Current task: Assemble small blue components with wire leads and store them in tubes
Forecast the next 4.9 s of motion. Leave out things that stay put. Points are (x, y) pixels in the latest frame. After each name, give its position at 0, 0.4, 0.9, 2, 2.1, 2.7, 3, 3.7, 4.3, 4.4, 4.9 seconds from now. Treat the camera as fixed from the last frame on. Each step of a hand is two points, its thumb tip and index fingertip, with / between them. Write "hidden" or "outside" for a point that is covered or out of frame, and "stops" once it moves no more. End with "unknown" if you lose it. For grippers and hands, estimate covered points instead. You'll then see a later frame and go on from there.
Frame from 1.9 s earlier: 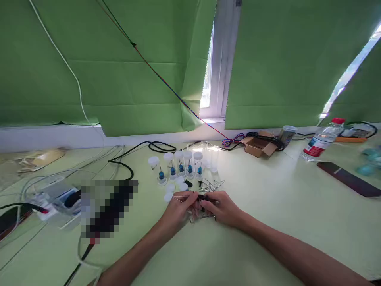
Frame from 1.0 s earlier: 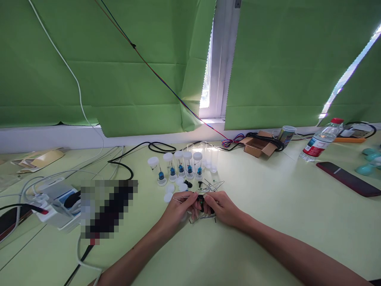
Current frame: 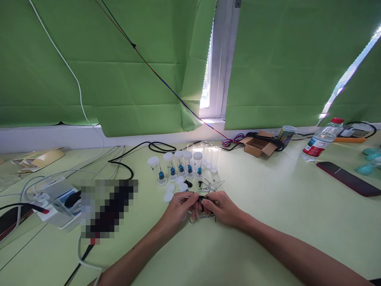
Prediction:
right hand: (203, 200)/(208, 214) (204, 197)/(207, 215) (203, 197)/(207, 215) (206, 193)/(206, 213) (206, 193)/(206, 213) (203, 201)/(209, 214) (204, 197)/(208, 215) (203, 200)/(206, 212) (203, 198)/(208, 215) stops

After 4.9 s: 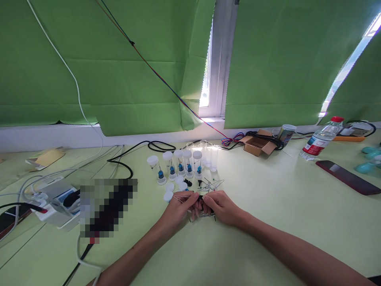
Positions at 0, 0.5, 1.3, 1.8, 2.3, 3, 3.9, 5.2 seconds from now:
right hand: (204, 196)/(207, 214) (202, 197)/(207, 214) (203, 197)/(207, 213) (204, 194)/(207, 212) (202, 202)/(204, 211) stops

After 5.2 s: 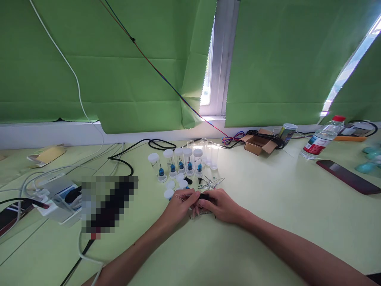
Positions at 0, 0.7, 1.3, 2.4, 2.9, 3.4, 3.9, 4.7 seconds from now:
right hand: (201, 201)/(200, 211) (200, 203)/(199, 212) (201, 203)/(200, 212) (201, 202)/(200, 212) (201, 201)/(196, 197) (202, 199)/(202, 209) (203, 199)/(206, 210) (203, 199)/(203, 206)

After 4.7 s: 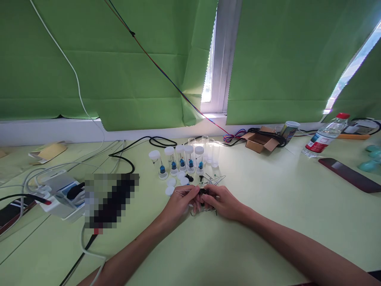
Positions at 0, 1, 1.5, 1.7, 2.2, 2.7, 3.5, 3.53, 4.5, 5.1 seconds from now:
right hand: (204, 196)/(204, 203) (203, 199)/(198, 196) (204, 197)/(205, 205) (204, 195)/(208, 208) (206, 189)/(208, 209) (203, 197)/(205, 208) (204, 194)/(208, 209) stops

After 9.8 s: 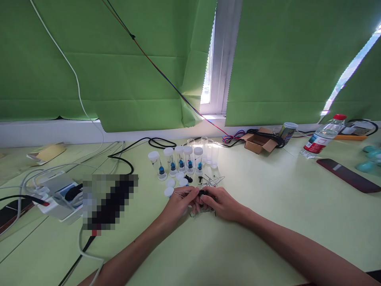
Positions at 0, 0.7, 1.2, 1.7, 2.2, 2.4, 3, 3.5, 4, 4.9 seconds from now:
right hand: (203, 196)/(204, 205) (201, 197)/(202, 206) (203, 195)/(207, 210) (202, 197)/(201, 206) (201, 200)/(196, 199) (201, 199)/(200, 207) (203, 194)/(207, 210) (204, 191)/(207, 210) (205, 191)/(206, 210) (202, 197)/(200, 205)

